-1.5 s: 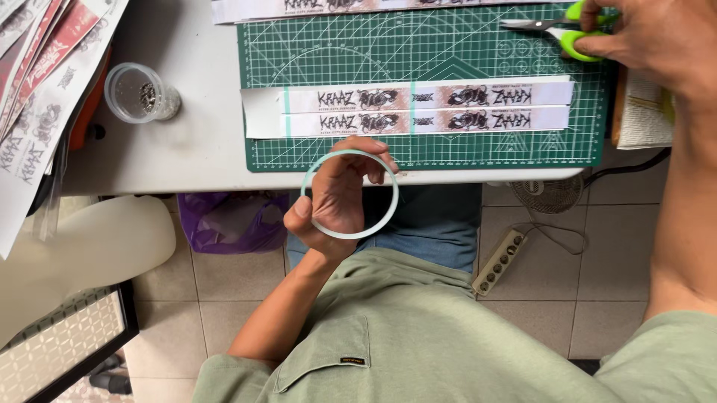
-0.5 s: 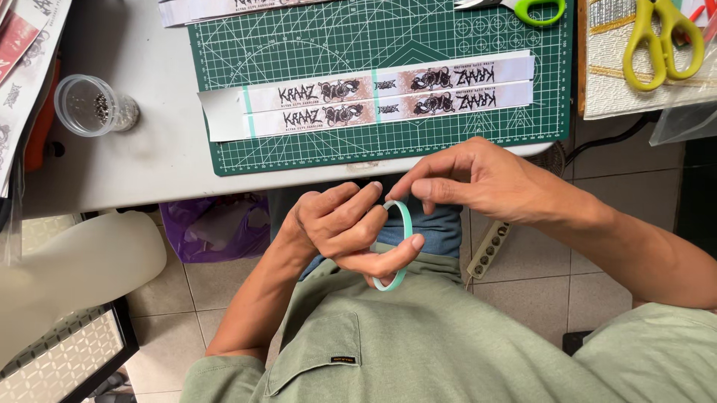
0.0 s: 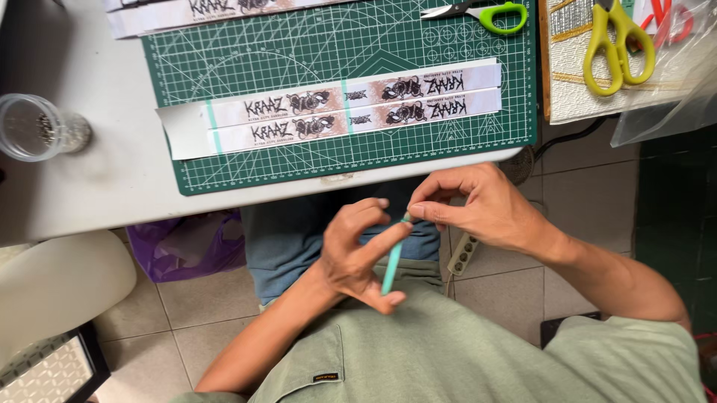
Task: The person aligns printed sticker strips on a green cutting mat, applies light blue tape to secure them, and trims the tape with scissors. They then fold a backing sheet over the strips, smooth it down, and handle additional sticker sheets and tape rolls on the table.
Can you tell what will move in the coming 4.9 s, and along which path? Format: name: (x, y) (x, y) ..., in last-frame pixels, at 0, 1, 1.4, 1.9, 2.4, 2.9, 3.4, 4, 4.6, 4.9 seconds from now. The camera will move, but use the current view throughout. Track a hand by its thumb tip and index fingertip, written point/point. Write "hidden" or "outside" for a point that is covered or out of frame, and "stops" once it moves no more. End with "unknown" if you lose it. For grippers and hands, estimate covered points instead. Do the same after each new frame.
light blue tape roll: (395, 257) (481, 219) (495, 207) (500, 192) (494, 194) stops
left hand: (410, 295)/(409, 227) (478, 259)/(465, 246) (502, 234)/(508, 226) (509, 197)/(502, 209) stops
right hand: (416, 210)/(409, 205) (535, 128)/(530, 119) (513, 87)/(513, 79) (489, 58)/(491, 49) (486, 59)/(490, 48) (486, 62)/(491, 54) stops

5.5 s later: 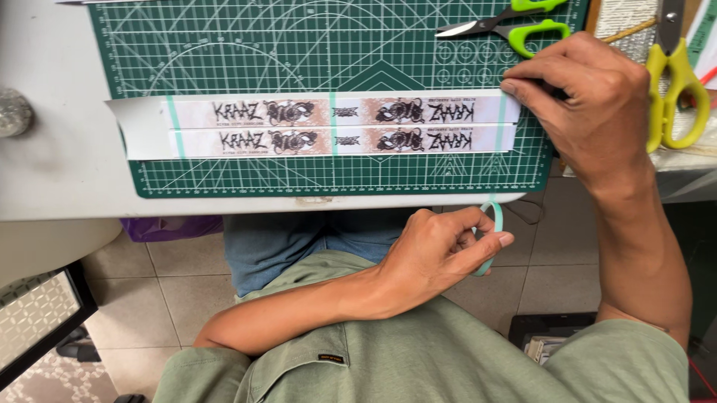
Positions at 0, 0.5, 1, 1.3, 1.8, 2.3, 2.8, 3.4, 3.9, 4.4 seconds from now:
right hand: (512, 82)/(518, 72) (507, 86)/(519, 78) (510, 94)/(517, 84) (508, 96)/(518, 89) (516, 112)/(521, 101) (506, 125)/(513, 117) (501, 126)/(511, 115) (504, 129)/(510, 120) (503, 128)/(509, 117) (503, 139)/(510, 117)

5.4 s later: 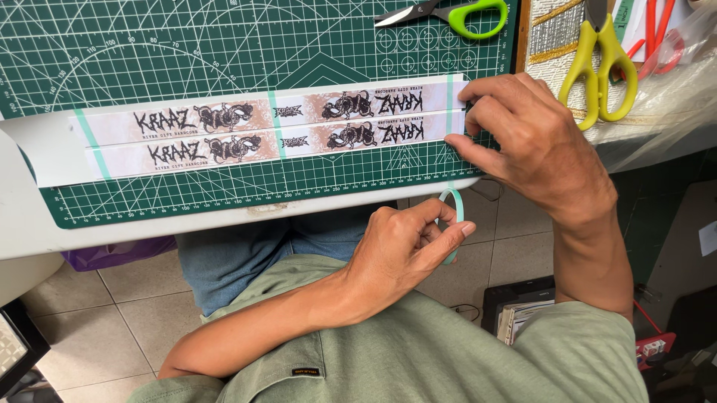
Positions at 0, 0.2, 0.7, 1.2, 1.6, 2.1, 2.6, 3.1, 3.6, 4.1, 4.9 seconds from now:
small green-handled scissors: (437, 10) (437, 10) (437, 10) (496, 21) (551, 167) (515, 162) (514, 159) (515, 157) (521, 171) outside outside
light blue tape roll: (451, 225) (451, 225) (449, 225) (447, 228) (449, 227) (447, 227) (447, 227) (447, 228) (444, 246) (266, 62) outside
left hand: (466, 228)/(455, 234) (467, 227)/(455, 233) (465, 225)/(453, 230) (463, 226)/(452, 231) (463, 226)/(450, 231) (463, 226)/(451, 231) (463, 226)/(453, 232) (463, 226)/(452, 231) (455, 247)/(445, 248) (284, 139)/(286, 129) (204, 126)/(190, 105)
right hand: (452, 141)/(479, 126) (453, 140)/(485, 127) (496, 70)/(502, 53) (515, 49)/outside (561, 193)/(532, 160) (521, 185)/(508, 162) (523, 183)/(507, 162) (532, 169)/(507, 154) (533, 198)/(511, 164) (514, 24)/(546, 5) (423, 63)/(427, 49)

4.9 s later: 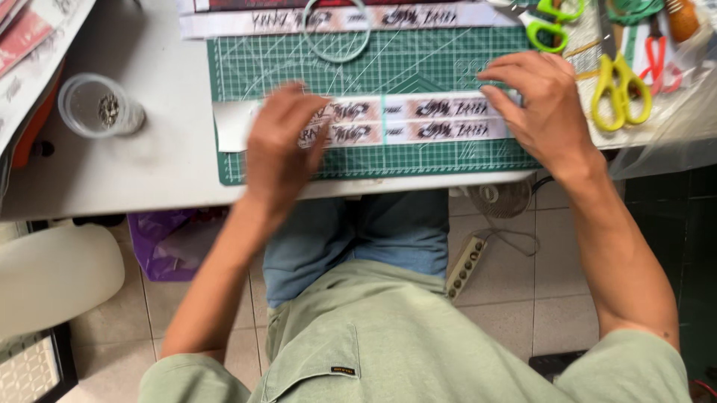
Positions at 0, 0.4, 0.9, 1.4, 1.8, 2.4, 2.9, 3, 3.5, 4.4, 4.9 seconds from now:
white sheet with printed KRAAZ strips: (367, 121) (367, 121) (367, 121) (361, 124) (352, 119) (339, 111) (368, 49) (369, 48) (384, 120) (381, 127) (378, 127)
left hand: (332, 123)/(330, 105) (310, 156)/(302, 147) (218, 107)/(212, 102) (203, 114)/(202, 114) (183, 98)/(176, 96) (153, 72)/(137, 67) (178, 49)/(173, 36) (188, 53)/(182, 42) (218, 134)/(228, 131) (394, 186)/(372, 124) (410, 205)/(387, 121)
right hand: (484, 89)/(487, 80) (432, 107)/(433, 84) (472, 93)/(475, 69) (508, 60)/(505, 42) (462, 105)/(451, 71) (454, 111)/(444, 93) (523, 53)/(525, 40) (535, 54)/(534, 51) (492, 130)/(490, 128) (442, 123)/(441, 111) (411, 110)/(404, 101)

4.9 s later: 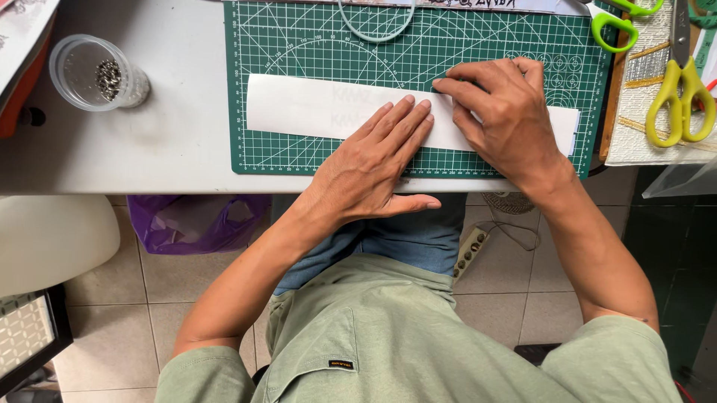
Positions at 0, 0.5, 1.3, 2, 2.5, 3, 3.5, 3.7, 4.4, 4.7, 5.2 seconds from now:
left hand: (440, 208)/(424, 112) (442, 211)/(425, 114) (443, 211)/(426, 114) (412, 163)/(428, 114) (413, 161)/(429, 115) (412, 161)/(430, 114) (410, 162)/(427, 115) (412, 163)/(428, 113) (403, 168)/(419, 122) (410, 174)/(414, 121) (536, 195)/(538, 131)
right hand: (451, 101)/(445, 90) (448, 98)/(445, 96) (458, 102)/(442, 92) (465, 152)/(446, 135) (433, 163)/(439, 152) (433, 144)/(440, 137) (433, 135)/(441, 130) (439, 155)/(439, 137) (464, 174)/(464, 151) (599, 128)/(591, 109) (572, 135)/(560, 112)

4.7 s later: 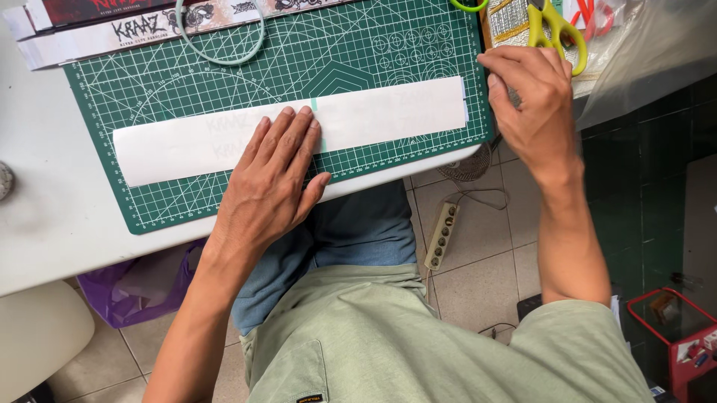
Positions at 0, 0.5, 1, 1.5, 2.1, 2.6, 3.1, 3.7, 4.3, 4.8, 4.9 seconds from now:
left hand: (329, 176)/(315, 123) (457, 162)/(440, 98) (470, 167)/(444, 96) (475, 164)/(448, 95) (475, 165)/(448, 95) (446, 151)/(449, 95) (441, 156)/(442, 129) (447, 155)/(451, 123) (449, 156)/(452, 123) (453, 155)/(448, 127) (453, 155)/(448, 126)
right hand: (496, 79)/(483, 63) (478, 93)/(458, 74) (479, 85)/(461, 78) (481, 78)/(469, 75) (489, 91)/(464, 73) (501, 119)/(482, 88) (475, 157)/(469, 140) (467, 125)/(474, 117) (464, 123)/(470, 109) (465, 150)/(467, 127) (462, 155)/(464, 132)

